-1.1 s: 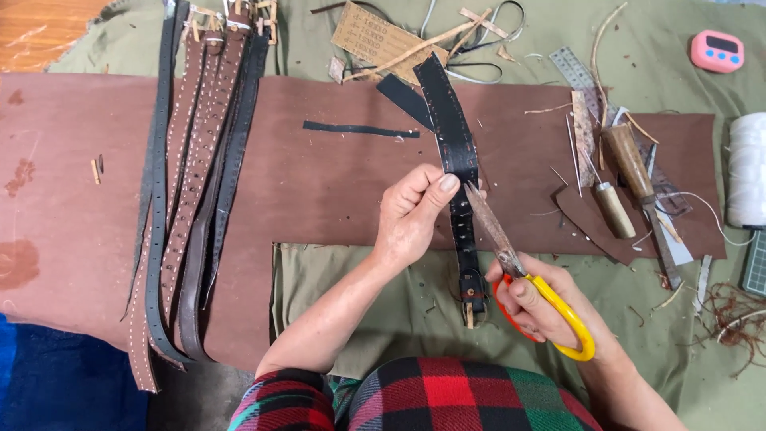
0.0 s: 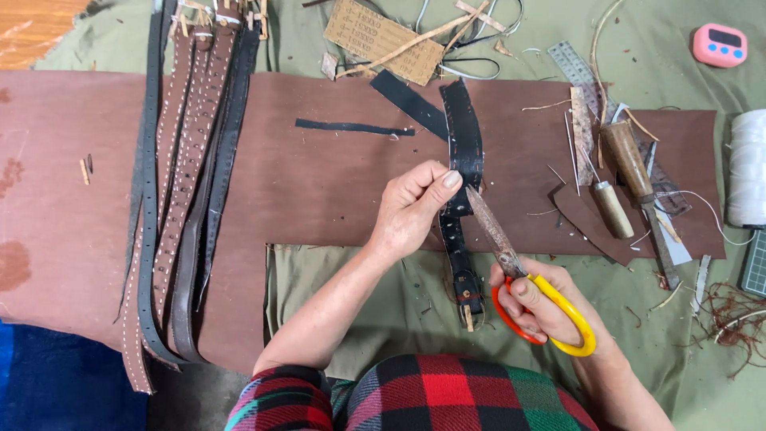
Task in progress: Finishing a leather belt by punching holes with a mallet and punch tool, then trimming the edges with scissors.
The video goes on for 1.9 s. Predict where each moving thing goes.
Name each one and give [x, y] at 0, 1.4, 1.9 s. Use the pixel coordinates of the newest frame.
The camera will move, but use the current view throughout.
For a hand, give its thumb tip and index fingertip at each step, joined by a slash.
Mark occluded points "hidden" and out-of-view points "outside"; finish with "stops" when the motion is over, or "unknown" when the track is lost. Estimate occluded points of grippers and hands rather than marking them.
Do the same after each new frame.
black leather belt with buckle: [460, 201] [462, 183] [455, 196]
scissors with yellow and red handles: [517, 273] [503, 260] [503, 262]
left hand: [455, 174]/[451, 201] [456, 166]/[455, 184] [449, 165]/[442, 192]
right hand: [511, 276]/[494, 294] [494, 262]/[485, 280] [504, 271]/[488, 290]

